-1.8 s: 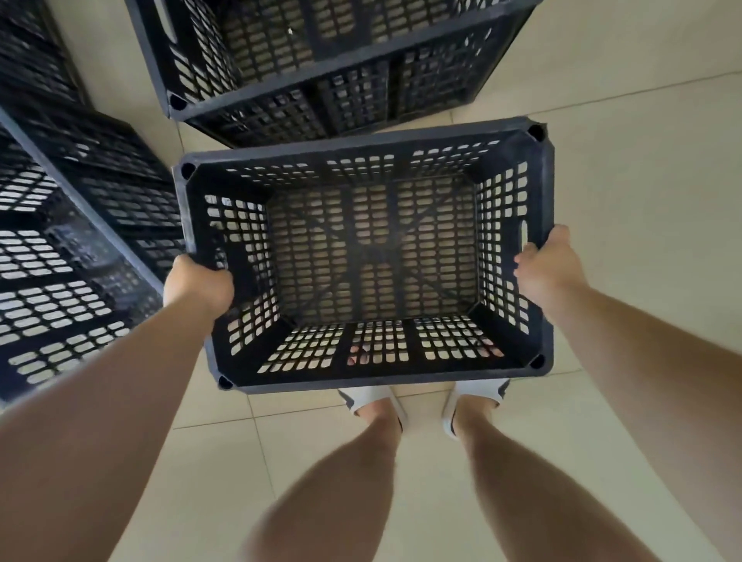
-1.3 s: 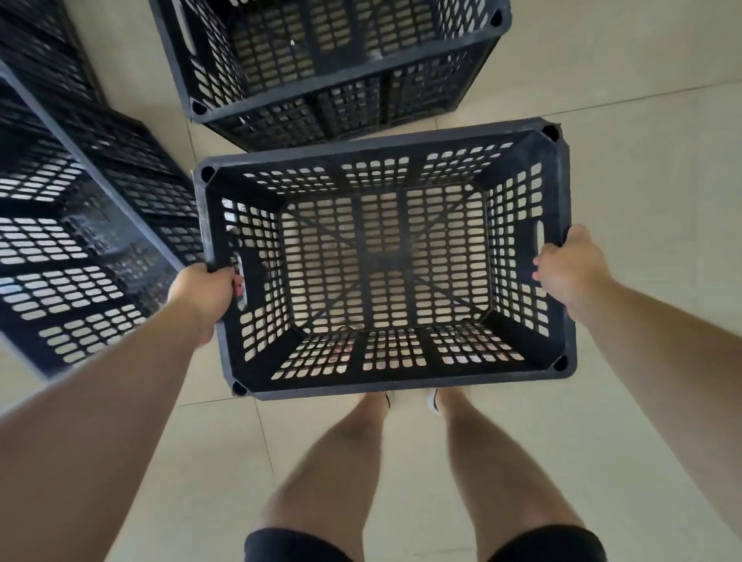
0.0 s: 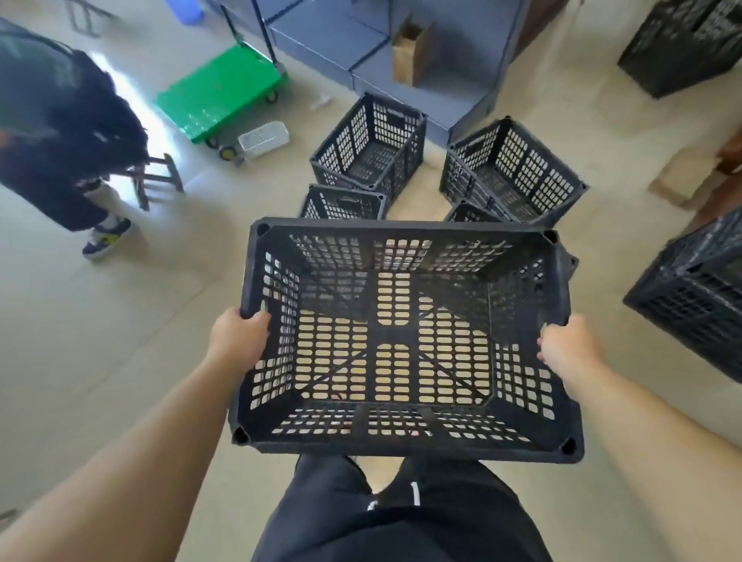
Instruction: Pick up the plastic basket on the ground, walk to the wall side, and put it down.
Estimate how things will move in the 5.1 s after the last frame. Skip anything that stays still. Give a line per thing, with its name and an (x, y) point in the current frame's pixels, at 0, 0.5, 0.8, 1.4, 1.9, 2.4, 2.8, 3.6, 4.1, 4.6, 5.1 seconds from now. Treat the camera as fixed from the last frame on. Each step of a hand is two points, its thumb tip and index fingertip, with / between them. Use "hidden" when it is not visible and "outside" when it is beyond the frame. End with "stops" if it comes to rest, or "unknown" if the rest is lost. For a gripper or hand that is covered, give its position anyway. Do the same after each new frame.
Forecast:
black plastic basket: (400, 338) (234, 488) outside outside outside hidden hidden outside outside outside outside
left hand: (262, 313)/(261, 319) outside outside outside unknown
right hand: (554, 330)/(558, 322) (365, 343)/(371, 330) (177, 484)/(190, 455) outside outside outside outside outside outside outside outside

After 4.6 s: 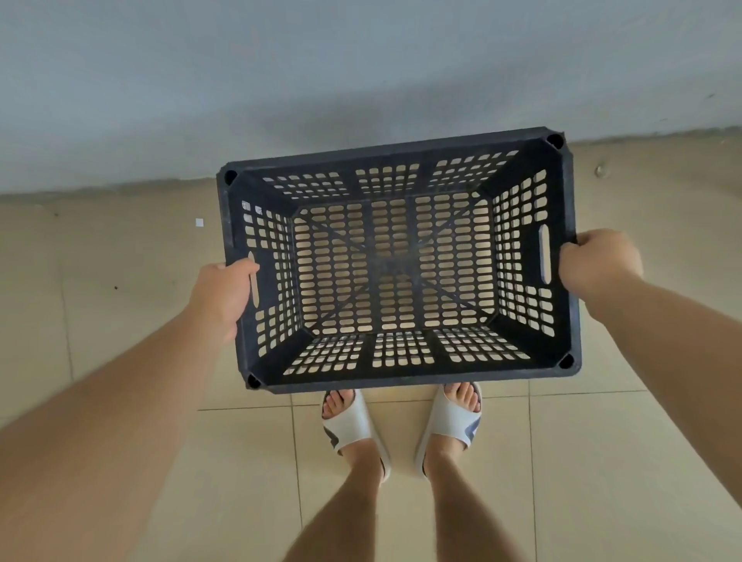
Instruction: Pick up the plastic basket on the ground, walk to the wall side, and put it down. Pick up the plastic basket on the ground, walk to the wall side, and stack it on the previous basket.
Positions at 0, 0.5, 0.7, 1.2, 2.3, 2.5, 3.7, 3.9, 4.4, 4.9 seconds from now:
black plastic basket: (398, 262) (400, 245) (425, 245) (425, 245) (425, 245) (425, 245) hidden hidden hidden hidden
left hand: (253, 264)/(262, 269) (273, 247)/(261, 246) (286, 258)/(270, 240) (466, 329)/(413, 200) unknown
right hand: (572, 248)/(560, 258) (543, 240)/(553, 230) (515, 273)/(547, 240) (688, 412)/(697, 307) unknown

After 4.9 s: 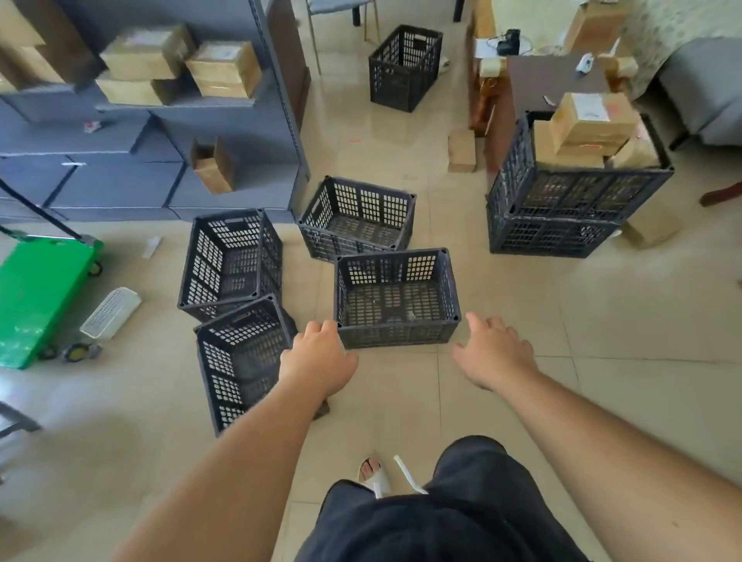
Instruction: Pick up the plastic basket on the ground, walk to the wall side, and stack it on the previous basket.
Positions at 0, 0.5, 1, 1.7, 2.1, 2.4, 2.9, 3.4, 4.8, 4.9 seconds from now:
black plastic basket: (395, 298) (395, 298) (395, 298) (395, 298) (395, 298) (394, 302) (395, 304) (397, 294) (367, 288) (361, 309)
left hand: (347, 351)/(333, 337) (363, 254)/(346, 245) (353, 237)/(339, 233) (353, 268)/(343, 267) (345, 283)/(333, 283) (343, 288)/(338, 296) (341, 286)/(337, 293) (324, 267)/(324, 274) (304, 361)/(314, 357) (311, 411)/(320, 407)
right hand: (454, 337)/(468, 314) (452, 246)/(465, 237) (436, 215)/(450, 211) (437, 257)/(447, 258) (440, 276)/(452, 275) (448, 283)/(454, 285) (453, 282)/(457, 286) (469, 255)/(472, 262) (400, 168)/(402, 170) (380, 183)/(383, 183)

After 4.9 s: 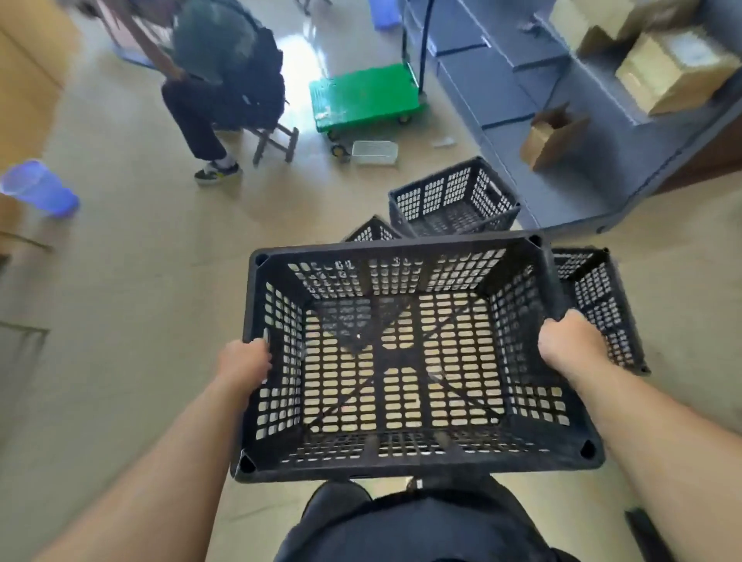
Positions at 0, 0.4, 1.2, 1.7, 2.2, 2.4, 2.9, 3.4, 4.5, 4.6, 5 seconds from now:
black plastic basket: (405, 357) (225, 440) outside outside outside outside outside outside outside outside outside
left hand: (259, 348)/(268, 355) (44, 523)/(71, 523) outside outside outside outside outside outside outside outside outside
right hand: (559, 321)/(567, 324) (345, 326)/(360, 324) outside outside outside outside outside outside outside outside outside

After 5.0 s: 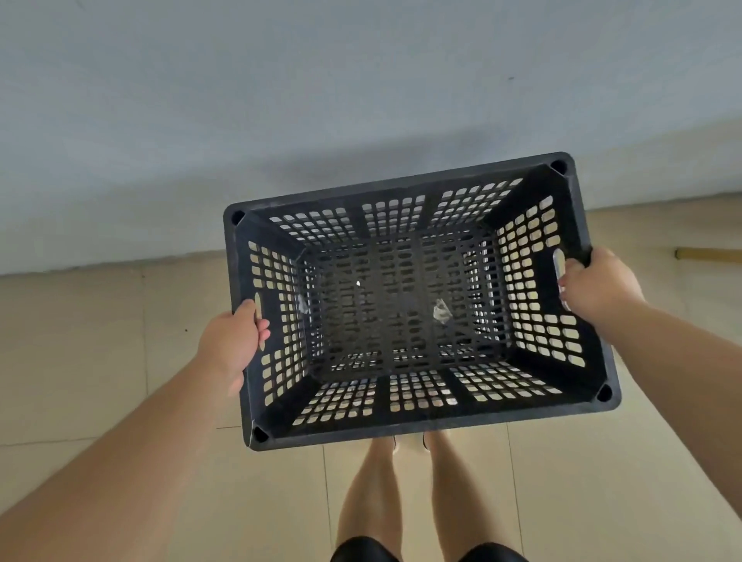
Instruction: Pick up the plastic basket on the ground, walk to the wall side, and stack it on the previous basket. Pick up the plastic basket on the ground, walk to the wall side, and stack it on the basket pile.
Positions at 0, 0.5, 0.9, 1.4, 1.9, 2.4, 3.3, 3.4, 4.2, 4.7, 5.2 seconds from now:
black plastic basket: (412, 301) (411, 295) (408, 296) (406, 295) (403, 294) (404, 294) (422, 357) (422, 357) (422, 357) hidden hidden
left hand: (244, 299)/(256, 308) (250, 294)/(263, 311) (249, 296)/(261, 312) (249, 294)/(259, 311) (248, 286)/(256, 302) (258, 292)/(242, 295) (495, 431)/(497, 340) (530, 507)/(538, 397) unknown
right hand: (570, 260)/(574, 264) (562, 258)/(568, 261) (555, 260)/(561, 262) (558, 254)/(560, 261) (559, 263)/(565, 271) (547, 266)/(567, 262) (647, 559)/(703, 486) outside unknown

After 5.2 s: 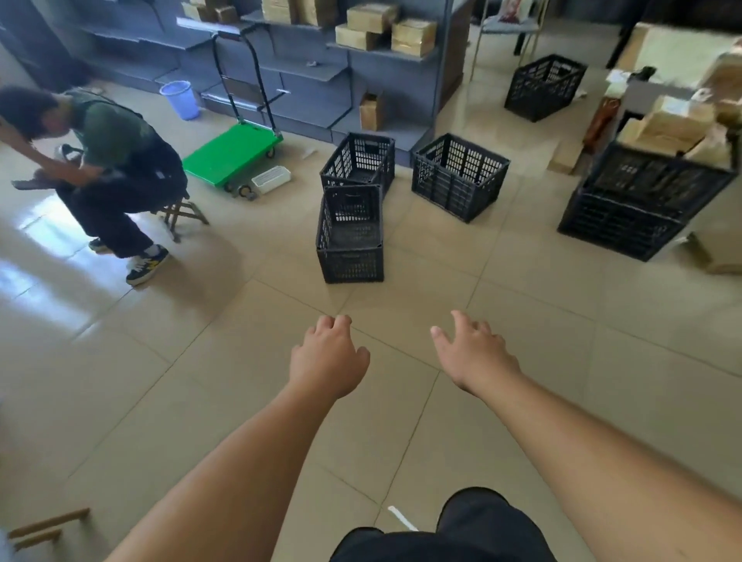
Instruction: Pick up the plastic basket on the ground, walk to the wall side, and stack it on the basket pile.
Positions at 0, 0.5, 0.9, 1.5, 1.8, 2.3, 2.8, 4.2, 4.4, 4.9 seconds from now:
left hand: (363, 343)/(347, 318) (449, 205)/(436, 195) (444, 148)/(433, 145) (424, 99)/(415, 99) (421, 83)/(409, 85) (385, 82)/(371, 88) (350, 93)/(339, 102) (350, 220)/(348, 230) (347, 234)/(344, 242) (345, 251)/(348, 254)
right hand: (437, 323)/(457, 309) (501, 192)/(514, 190) (496, 145)/(508, 145) (475, 103)/(486, 106) (470, 81)/(477, 84) (414, 66)/(416, 70) (367, 74)/(366, 77) (347, 177)/(347, 177) (344, 185)/(343, 182) (348, 191)/(349, 192)

